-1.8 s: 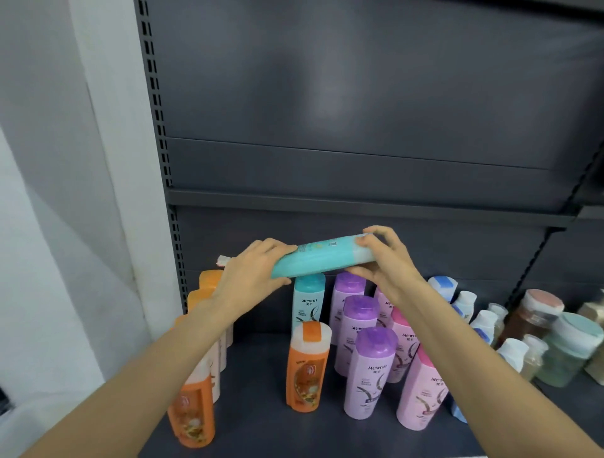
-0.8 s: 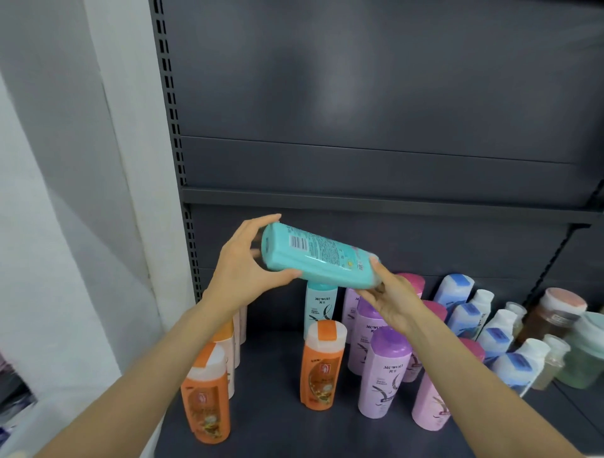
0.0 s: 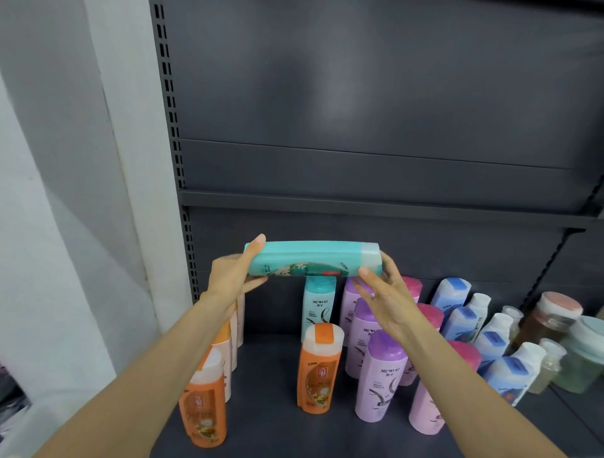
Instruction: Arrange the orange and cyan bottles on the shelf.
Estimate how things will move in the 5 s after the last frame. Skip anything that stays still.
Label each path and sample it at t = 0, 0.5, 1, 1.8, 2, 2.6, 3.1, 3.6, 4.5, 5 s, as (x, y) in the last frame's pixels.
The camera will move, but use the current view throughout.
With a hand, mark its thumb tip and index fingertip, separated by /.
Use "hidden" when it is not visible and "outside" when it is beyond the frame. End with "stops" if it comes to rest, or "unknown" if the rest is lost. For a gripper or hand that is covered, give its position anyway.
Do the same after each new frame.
teal bottle with white cap: (314, 259) (327, 275) (317, 313) (318, 319) stops
pale cyan bottle with teal cap: (318, 304) (318, 304) (318, 304) (319, 269) (311, 274) (288, 284) (241, 243) (229, 257) (238, 268) (247, 259)
left hand: (265, 240)/(262, 256) (292, 279)/(293, 285) (304, 294)/(311, 285) (309, 286)/(319, 272) (309, 291)/(307, 278) (288, 289)/(286, 264) (232, 243)/(218, 208) (196, 255)/(193, 224) (204, 276)/(193, 241) (219, 249)/(209, 230)
right hand: (358, 270)/(365, 249) (340, 257)/(354, 240) (315, 298)/(324, 278) (319, 310)/(322, 290) (319, 311)/(323, 293) (316, 308)/(324, 280) (303, 255)/(299, 272) (318, 233)/(313, 241) (316, 250)/(312, 254) (312, 259)/(314, 274)

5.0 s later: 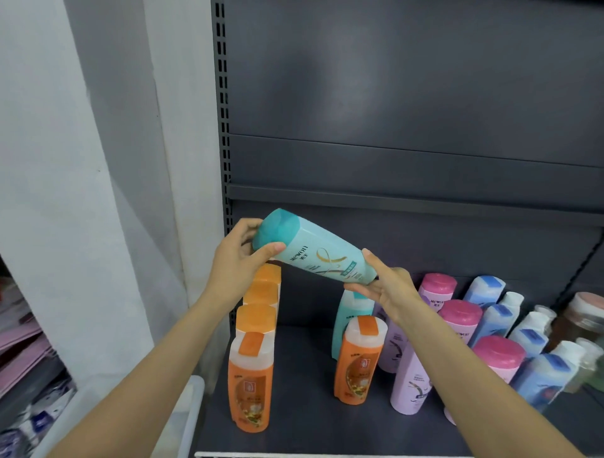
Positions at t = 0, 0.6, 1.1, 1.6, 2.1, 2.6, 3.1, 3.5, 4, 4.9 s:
pale cyan bottle with teal cap: (316, 249) (342, 246) (350, 280) (345, 288) (341, 288) (335, 300) stops
cream bottle with orange cap: (269, 280) (269, 280) (269, 280) (269, 280) (269, 280) (269, 280) (276, 294) (287, 298) (296, 261) (293, 235)
left hand: (281, 241)/(270, 222) (345, 234)/(330, 217) (360, 271)/(350, 253) (354, 283)/(345, 263) (347, 283)/(341, 264) (314, 273)/(312, 264) (286, 278)/(269, 261) (294, 287)/(285, 268) (302, 239)/(293, 215) (241, 222)/(236, 205)
right hand: (361, 253)/(359, 267) (382, 269)/(385, 260) (389, 286)/(385, 271) (388, 284)/(385, 270) (388, 282)/(384, 269) (349, 284)/(345, 265) (338, 289)/(334, 265) (338, 289)/(334, 266) (319, 266)/(319, 252) (346, 245)/(337, 249)

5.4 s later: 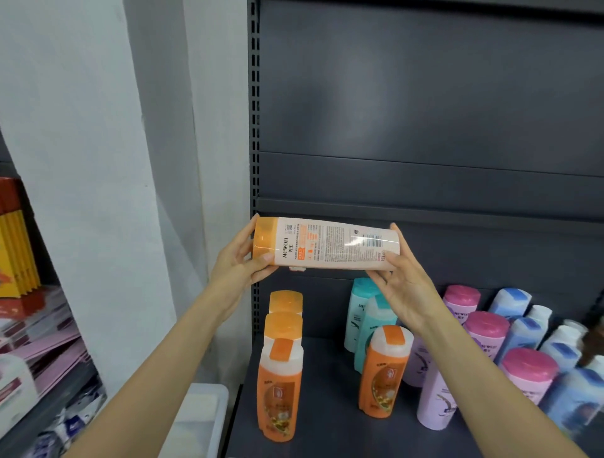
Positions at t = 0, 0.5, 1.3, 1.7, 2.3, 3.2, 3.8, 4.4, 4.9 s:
cream bottle with orange cap: (326, 245) (322, 253) (322, 261) (315, 292) (302, 308) (299, 304) stops
cream bottle with orange cap: (286, 306) (286, 306) (286, 306) (286, 306) (286, 306) (290, 308) (266, 291) (258, 254) (289, 258)
left hand: (274, 255)/(261, 217) (279, 254)/(258, 211) (320, 246)/(309, 217) (324, 273)/(318, 249) (313, 294)/(303, 267) (293, 308)/(290, 288) (270, 281)/(263, 260) (240, 237)/(223, 213) (237, 256)/(227, 236)
right hand: (382, 253)/(392, 223) (376, 254)/(368, 253) (365, 276)/(366, 270) (360, 288)/(355, 277) (366, 283)/(354, 277) (307, 286)/(296, 271) (298, 279)/(290, 270) (304, 265)/(296, 274) (340, 256)/(338, 257)

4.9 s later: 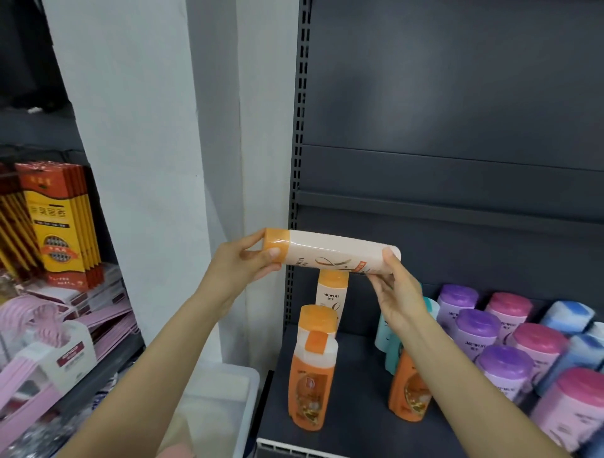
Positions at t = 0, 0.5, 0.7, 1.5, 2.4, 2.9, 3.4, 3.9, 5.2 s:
cream bottle with orange cap: (330, 252) (320, 247) (316, 248) (320, 250) (339, 293) (333, 307) (331, 306) stops
cream bottle with orange cap: (317, 327) (317, 327) (317, 327) (317, 327) (317, 327) (317, 327) (317, 327) (322, 326) (344, 284)
left hand: (280, 248)/(270, 227) (268, 261)/(257, 220) (266, 267)/(253, 221) (292, 238)/(277, 217) (344, 285)/(332, 261) (332, 296)/(326, 275) (328, 295)/(325, 273) (342, 328)/(334, 304) (315, 266)/(314, 235)
right hand: (381, 254)/(378, 254) (383, 257)/(387, 231) (376, 254)/(381, 229) (365, 261)/(367, 273) (389, 297)/(389, 274) (397, 297)/(391, 272) (396, 298)/(390, 274) (392, 323)/(389, 310) (387, 292)/(386, 300)

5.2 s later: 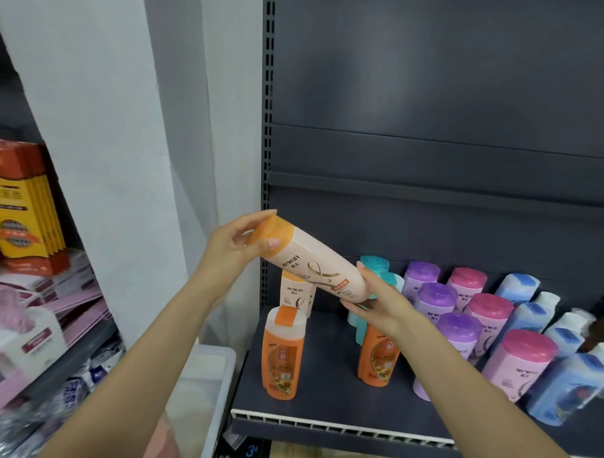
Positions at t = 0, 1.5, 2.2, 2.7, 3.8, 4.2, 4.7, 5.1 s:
cream bottle with orange cap: (310, 259) (303, 256) (275, 266) (277, 306) (284, 303) (282, 290) (284, 324) (284, 324)
orange bottle with white cap: (283, 354) (283, 354) (283, 354) (284, 351) (293, 346) (305, 309) (310, 270) (316, 257)
left hand: (280, 240)/(278, 210) (258, 254)/(247, 230) (270, 243)/(255, 219) (287, 302)/(282, 279) (281, 297)/(286, 276) (292, 276)/(295, 268) (300, 289)/(285, 255) (290, 276)/(272, 244)
right hand: (352, 266)/(352, 275) (352, 250)/(350, 258) (297, 304)/(307, 287) (283, 330)/(287, 305) (294, 316)/(300, 295) (336, 263)/(341, 261) (357, 241)/(356, 245) (350, 238)/(355, 243)

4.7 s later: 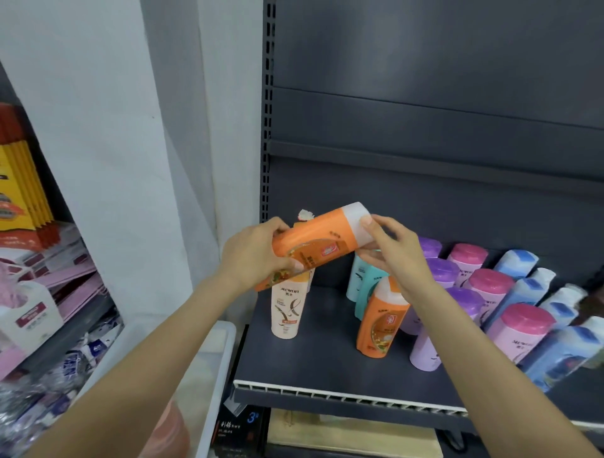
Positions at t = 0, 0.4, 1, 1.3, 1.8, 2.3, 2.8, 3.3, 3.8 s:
cream bottle with orange cap: (288, 304) (288, 304) (288, 304) (288, 304) (288, 304) (288, 304) (288, 304) (282, 276) (283, 277)
orange bottle with white cap: (314, 245) (320, 231) (314, 228) (312, 222) (307, 231) (338, 268) (302, 304) (285, 317) (279, 319)
left hand: (305, 263)/(289, 229) (295, 250)/(275, 217) (269, 235)/(252, 204) (272, 237)/(252, 193) (251, 224)/(246, 221) (276, 270)/(276, 289) (279, 263)/(282, 254) (275, 279)/(289, 260) (274, 275)/(289, 259)
right hand: (366, 214)/(363, 218) (358, 211)/(362, 217) (365, 230)/(365, 215) (366, 222)/(372, 204) (354, 244)/(360, 218) (371, 255)/(386, 233) (303, 275)/(320, 258) (287, 295)/(302, 281) (282, 298)/(296, 278)

